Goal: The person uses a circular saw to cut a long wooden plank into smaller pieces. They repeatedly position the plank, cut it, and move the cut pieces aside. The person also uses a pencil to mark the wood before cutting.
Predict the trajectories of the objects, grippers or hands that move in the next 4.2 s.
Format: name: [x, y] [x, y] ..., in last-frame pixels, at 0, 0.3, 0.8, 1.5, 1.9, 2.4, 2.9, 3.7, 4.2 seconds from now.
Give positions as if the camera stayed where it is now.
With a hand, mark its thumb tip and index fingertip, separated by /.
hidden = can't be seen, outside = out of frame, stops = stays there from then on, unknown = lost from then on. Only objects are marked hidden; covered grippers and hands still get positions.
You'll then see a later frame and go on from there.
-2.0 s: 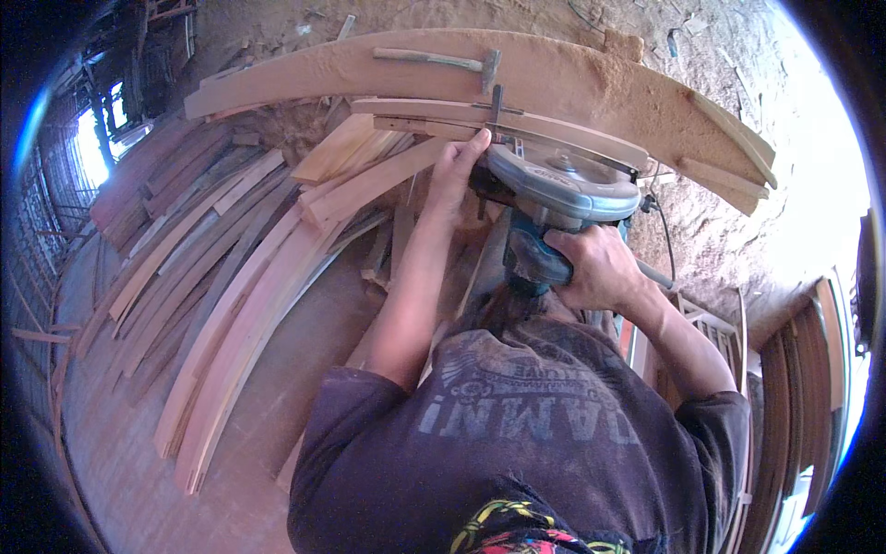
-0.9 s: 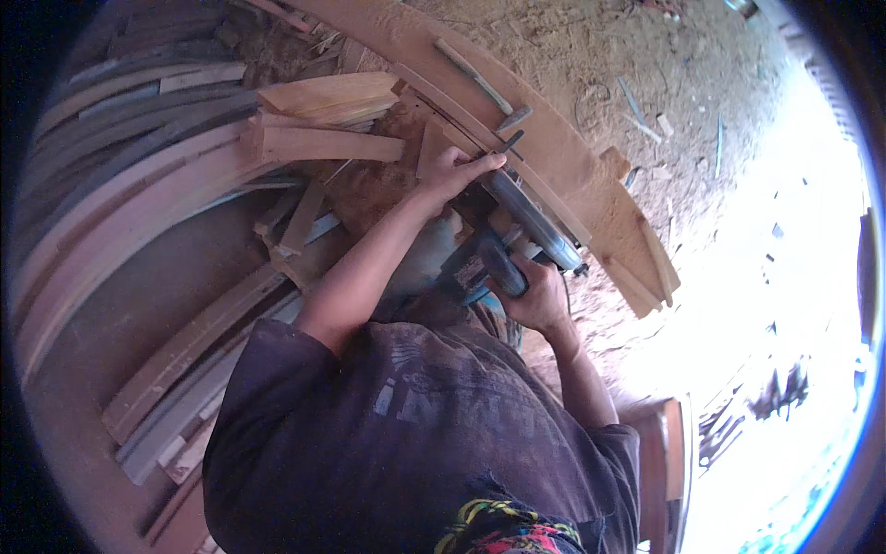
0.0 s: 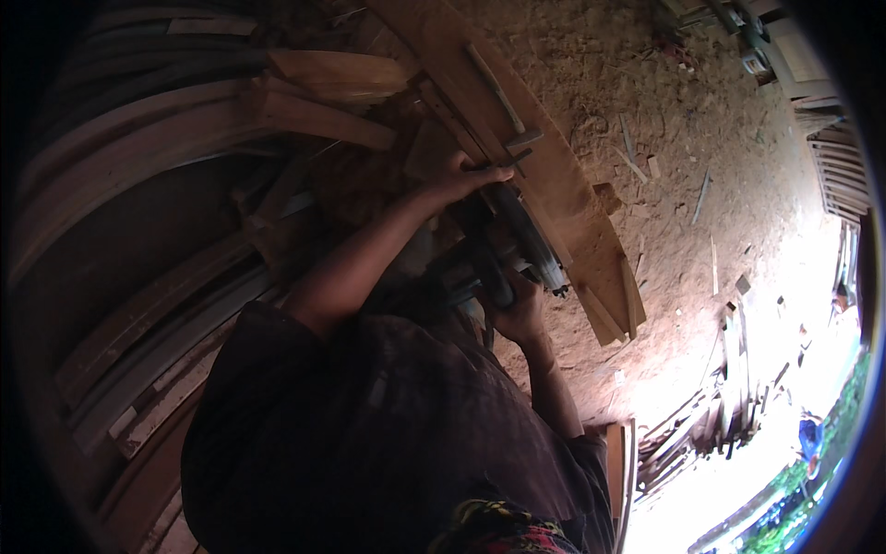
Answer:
circular saw with wooden guide fence: [508, 245] [508, 242] [506, 240] [501, 239] [499, 236] [486, 228] [481, 225] [476, 223] [467, 217]
left hand: [521, 175]/[496, 171] [519, 174]/[493, 172] [515, 171]/[495, 167] [500, 169]/[474, 164] [494, 160]/[469, 160] [485, 145]/[468, 155] [472, 143]/[451, 151] [461, 141]/[448, 147] [431, 168]/[435, 143]
right hand: [477, 290]/[490, 275] [476, 289]/[487, 274] [474, 286]/[485, 273] [471, 287]/[481, 267] [467, 281]/[480, 261] [453, 284]/[462, 256] [452, 281]/[458, 257] [454, 278]/[459, 255] [445, 274]/[452, 249]

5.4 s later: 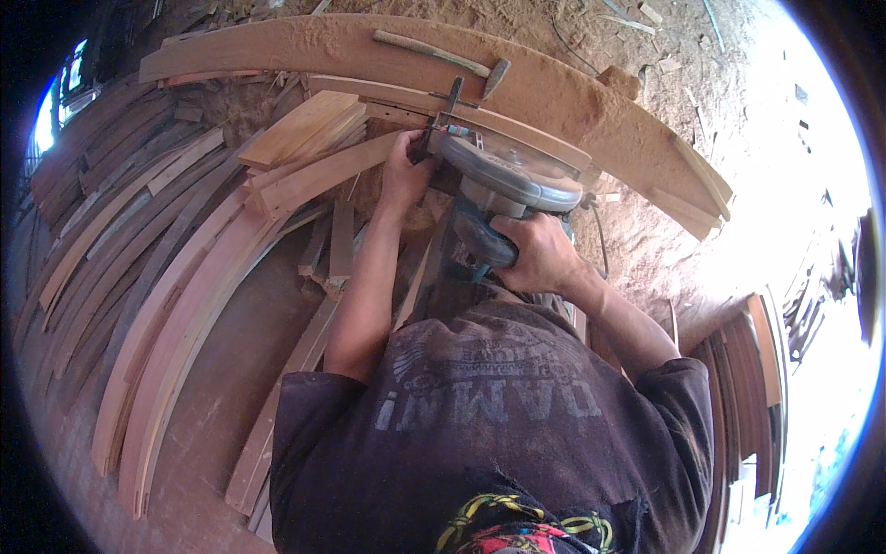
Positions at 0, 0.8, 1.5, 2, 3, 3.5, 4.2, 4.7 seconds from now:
right hand: [500, 258]/[497, 236] [498, 258]/[499, 239] [495, 257]/[496, 235] [493, 254]/[492, 234] [489, 246]/[489, 229] [481, 247]/[488, 231] [478, 248]/[484, 230] [475, 249]/[480, 229]

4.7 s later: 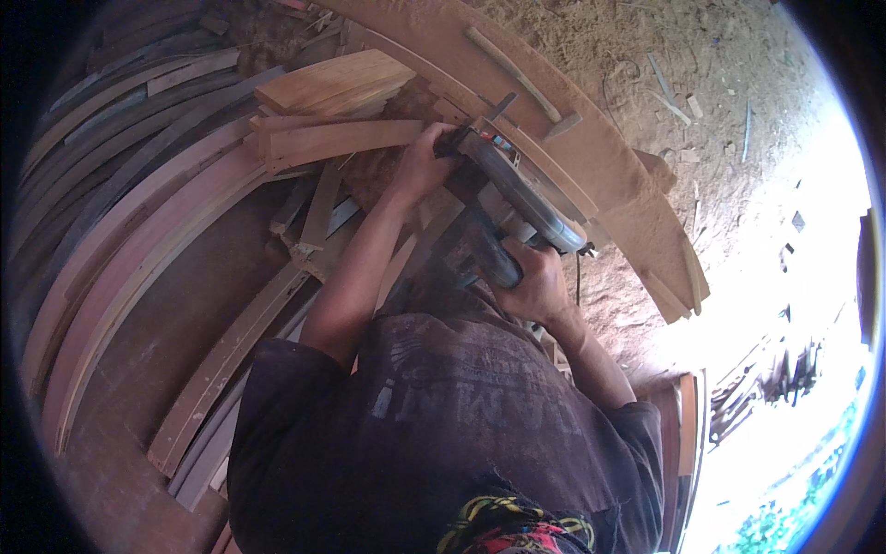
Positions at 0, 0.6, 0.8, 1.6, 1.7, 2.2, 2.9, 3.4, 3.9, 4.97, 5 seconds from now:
circular saw with wooden guide fence: [508, 206] [505, 204] [504, 204] [498, 197] [497, 194] [490, 193] [489, 192] [484, 190] stops
left hand: [458, 160]/[457, 133] [459, 159]/[457, 131] [456, 158]/[453, 129] [451, 151]/[450, 123] [449, 152]/[449, 123] [442, 146]/[444, 118] [443, 147]/[445, 122] [436, 146]/[436, 119] stops
right hand: [486, 268]/[497, 251] [484, 266]/[494, 251] [483, 266]/[493, 249] [481, 268]/[487, 242] [484, 271]/[481, 237] [474, 268]/[478, 231] [477, 262]/[474, 231] stops

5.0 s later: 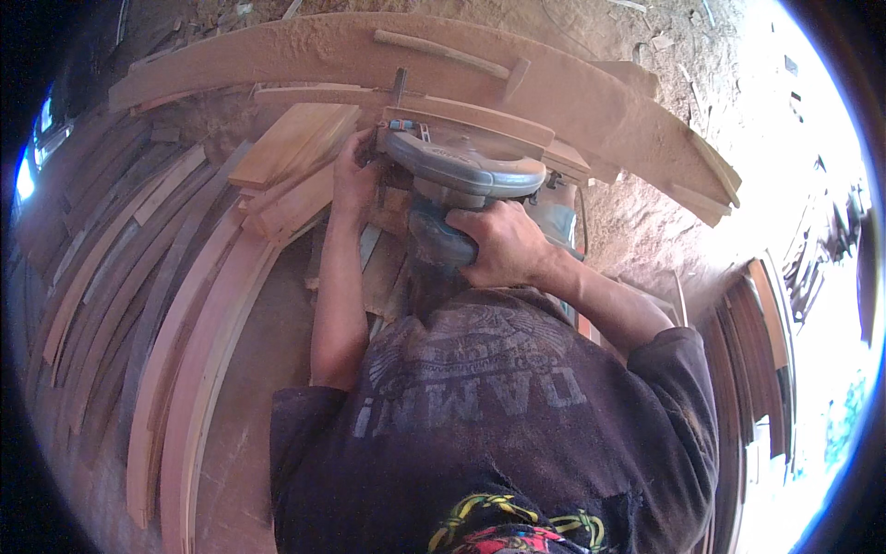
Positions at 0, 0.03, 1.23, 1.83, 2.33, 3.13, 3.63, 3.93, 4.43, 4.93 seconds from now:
circular saw with wooden guide fence: [454, 181] [454, 180] [449, 174] [435, 164] [438, 156] [439, 138] [430, 148] [427, 147] [408, 151] [399, 153]
left hand: [389, 160]/[381, 130] [389, 160]/[381, 130] [390, 154]/[384, 127] [383, 141]/[368, 120] [387, 125]/[372, 106] [393, 122]/[380, 103] [378, 132]/[367, 109] [373, 136]/[363, 111] [363, 142]/[352, 115] [352, 141]/[344, 116]
right hand: [469, 258]/[453, 229] [468, 258]/[452, 228] [465, 251]/[447, 219] [434, 235]/[438, 214] [430, 224]/[422, 189] [433, 213]/[435, 189] [422, 220]/[428, 193] [411, 224]/[417, 196] [403, 232]/[404, 201] [397, 224]/[398, 203]

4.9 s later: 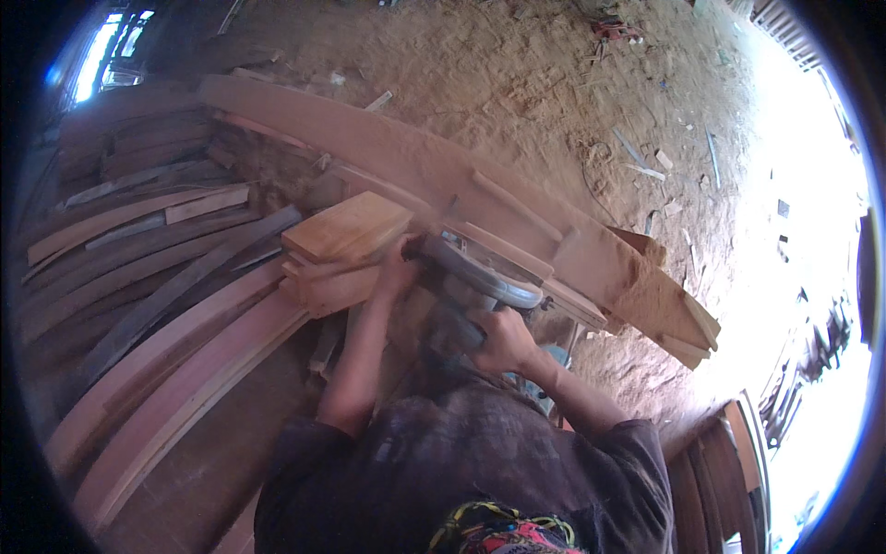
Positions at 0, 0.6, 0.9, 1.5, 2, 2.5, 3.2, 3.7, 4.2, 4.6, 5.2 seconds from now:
circular saw with wooden guide fence: [471, 285] [418, 261] [381, 259] [431, 347] [486, 366] [495, 372] [481, 360] [447, 341] [425, 322] [432, 328] [497, 373]
left hand: [427, 260]/[426, 237] [368, 234]/[372, 212] [316, 240]/[311, 216] [359, 341]/[350, 315] [422, 370]/[417, 346] [430, 376]/[422, 356] [412, 362]/[399, 338] [398, 333]/[384, 309] [383, 320]/[377, 294] [389, 315]/[381, 289] [425, 342]/[417, 315]
right hand: [464, 341]/[468, 324] [408, 318]/[408, 292] [398, 330]/[386, 304] [467, 420]/[450, 397] [505, 442]/[497, 416] [517, 443]/[509, 423] [499, 428]/[493, 410] [466, 402]/[453, 373] [426, 377]/[421, 351] [431, 383]/[426, 357] [504, 441]/[496, 416]

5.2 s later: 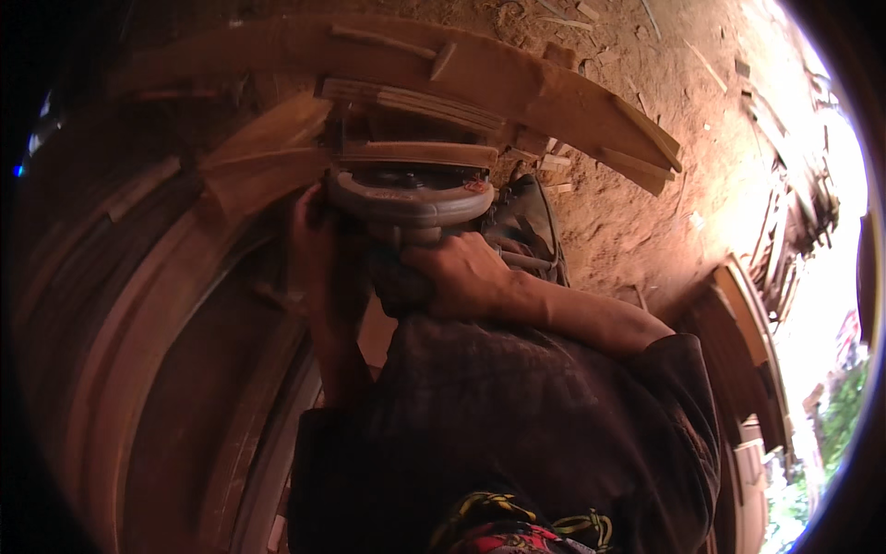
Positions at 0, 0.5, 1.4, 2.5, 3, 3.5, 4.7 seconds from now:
circular saw with wooden guide fence: [408, 219] [451, 218] [549, 203] [538, 192] [527, 188] [513, 185] [497, 190]
left hand: [330, 211]/[317, 186] [372, 199]/[356, 171] [613, 186]/[612, 146] [494, 126]/[468, 118] [472, 116]/[464, 133] [453, 108]/[454, 132] [436, 120]/[418, 138]
right hand: [426, 293]/[410, 263] [469, 297]/[455, 267] [542, 256]/[535, 225] [541, 259]/[533, 239] [534, 258]/[523, 240] [518, 256]/[511, 233] [513, 254]/[502, 232]

